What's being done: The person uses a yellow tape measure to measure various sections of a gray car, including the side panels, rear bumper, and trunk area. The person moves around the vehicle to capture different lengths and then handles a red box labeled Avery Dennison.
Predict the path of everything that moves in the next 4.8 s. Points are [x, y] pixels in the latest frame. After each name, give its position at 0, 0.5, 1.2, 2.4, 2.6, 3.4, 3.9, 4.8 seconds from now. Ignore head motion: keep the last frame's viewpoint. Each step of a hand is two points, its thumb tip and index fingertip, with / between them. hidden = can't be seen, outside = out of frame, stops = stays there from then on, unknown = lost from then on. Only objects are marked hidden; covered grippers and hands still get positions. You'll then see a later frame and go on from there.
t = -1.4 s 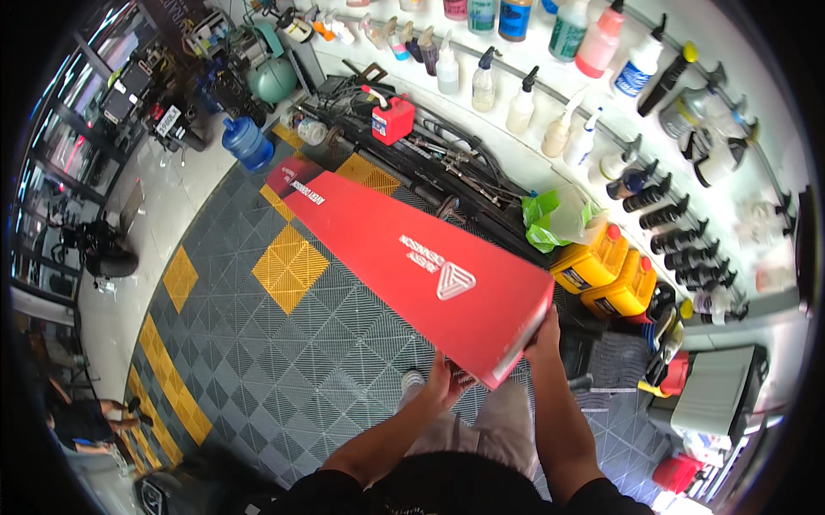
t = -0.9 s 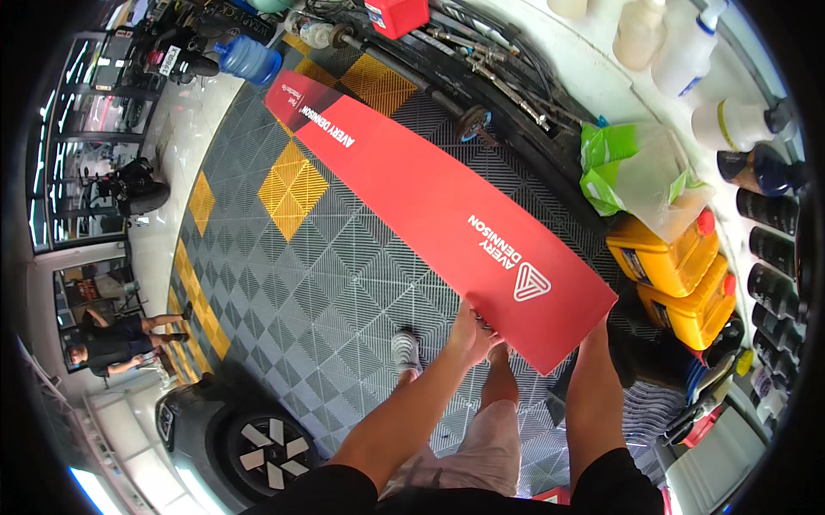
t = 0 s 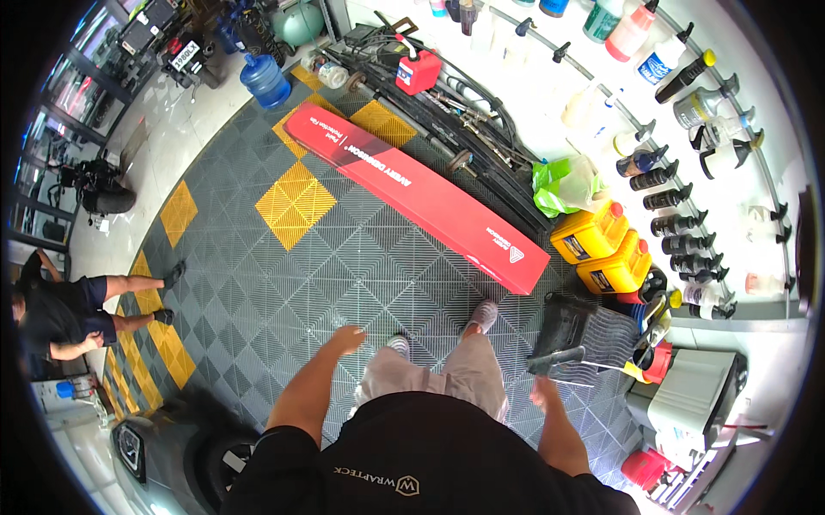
left hand: [365, 336]/[360, 332] [351, 294]/[347, 290] [234, 251]/[237, 256] [281, 194]/[277, 197] [335, 214]/[333, 215] [495, 438]/[496, 424] outside/[517, 508] outside
right hand: [533, 376]/[530, 385] [488, 356]/[489, 360] [408, 242]/[416, 247] [362, 356]/[367, 362] [350, 420]/[351, 422] [341, 494]/[339, 490] outside outside

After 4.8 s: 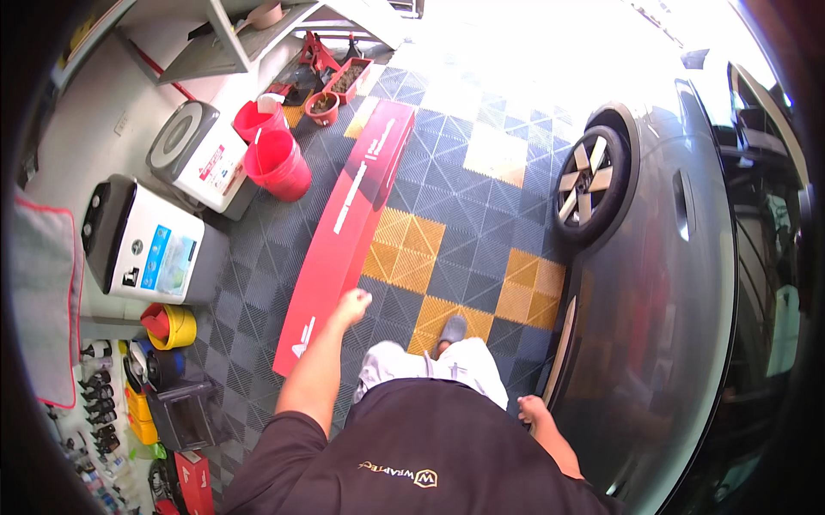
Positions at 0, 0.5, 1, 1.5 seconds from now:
left hand: [370, 296]/[366, 297] [376, 258]/[372, 268] [431, 260]/[431, 273] [450, 283]/[447, 292]
right hand: [517, 399]/[516, 404] [550, 185]/[548, 188] [509, 123]/[508, 124] [397, 24]/[380, 29]

